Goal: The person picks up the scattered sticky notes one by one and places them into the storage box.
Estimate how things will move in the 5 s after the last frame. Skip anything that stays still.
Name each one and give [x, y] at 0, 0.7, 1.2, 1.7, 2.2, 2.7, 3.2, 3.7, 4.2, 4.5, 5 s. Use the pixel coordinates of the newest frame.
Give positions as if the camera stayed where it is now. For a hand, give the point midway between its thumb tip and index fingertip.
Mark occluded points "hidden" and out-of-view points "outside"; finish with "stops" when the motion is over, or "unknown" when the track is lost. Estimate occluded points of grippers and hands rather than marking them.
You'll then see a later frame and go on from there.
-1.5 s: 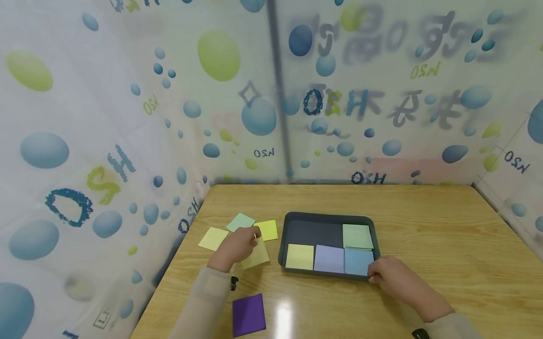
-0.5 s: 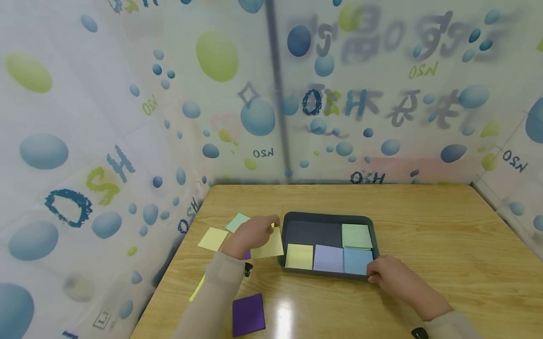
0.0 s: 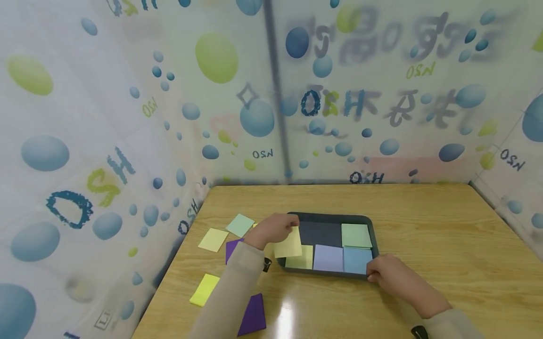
pale yellow sticky note pad: [287, 242] [298, 250] [300, 254] stops
left hand: [291, 227] [304, 235] [299, 242] [304, 248] [304, 251] [304, 251] [303, 248] [299, 244] [291, 244] [279, 250] [266, 273]

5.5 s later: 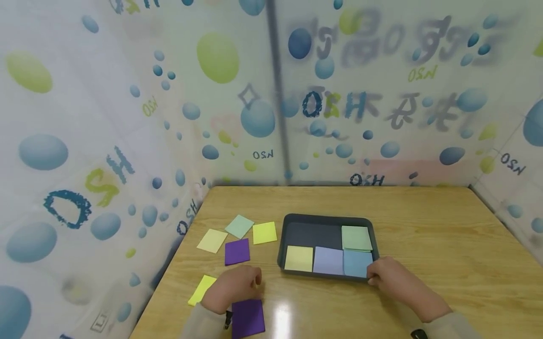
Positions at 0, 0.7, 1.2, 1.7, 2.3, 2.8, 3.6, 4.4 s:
dark purple sticky note pad: [249, 318] [246, 323] [246, 324] [247, 321] [248, 317] [255, 305] [272, 280] [289, 253]
left hand: [256, 292] [250, 305] [247, 308] [248, 309] [246, 295] [250, 282] [264, 262] [284, 238]

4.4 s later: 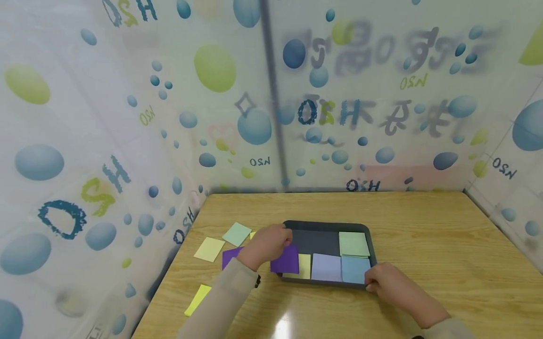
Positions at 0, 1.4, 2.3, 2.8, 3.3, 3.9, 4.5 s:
dark purple sticky note pad: [285, 259] [299, 242] stops
left hand: [281, 244] [300, 230] [300, 234] [301, 237] [302, 240] [301, 242] [281, 239]

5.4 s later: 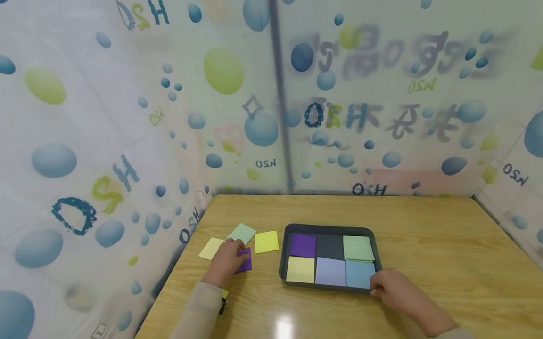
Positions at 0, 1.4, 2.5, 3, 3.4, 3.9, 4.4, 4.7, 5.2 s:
dark purple sticky note pad: [240, 261] [240, 261] [242, 258] [246, 255] [254, 251] [265, 242] [285, 238] [292, 238] [301, 240]
left hand: [242, 254] [236, 256] [237, 245] [243, 243] [249, 240] [262, 230] [282, 227] [289, 226] [299, 228]

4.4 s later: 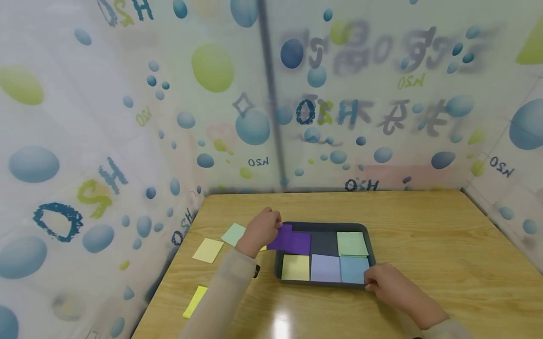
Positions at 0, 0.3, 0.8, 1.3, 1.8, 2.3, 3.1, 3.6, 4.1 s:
dark purple sticky note pad: [279, 237] [287, 237] [295, 238] [297, 240] stops
left hand: [276, 226] [283, 225] [293, 226] [293, 229] [292, 232] [292, 235] [293, 235] [294, 232] [286, 235]

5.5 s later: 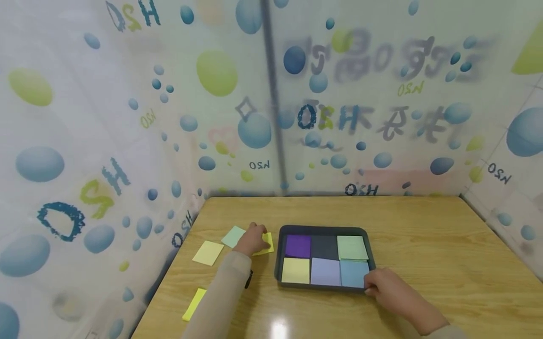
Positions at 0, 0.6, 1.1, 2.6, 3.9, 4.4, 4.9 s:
bright yellow sticky note pad: [262, 243] [262, 242] [263, 242] [301, 233] [326, 246] stops
left hand: [264, 240] [264, 239] [263, 233] [300, 222] [325, 238] stops

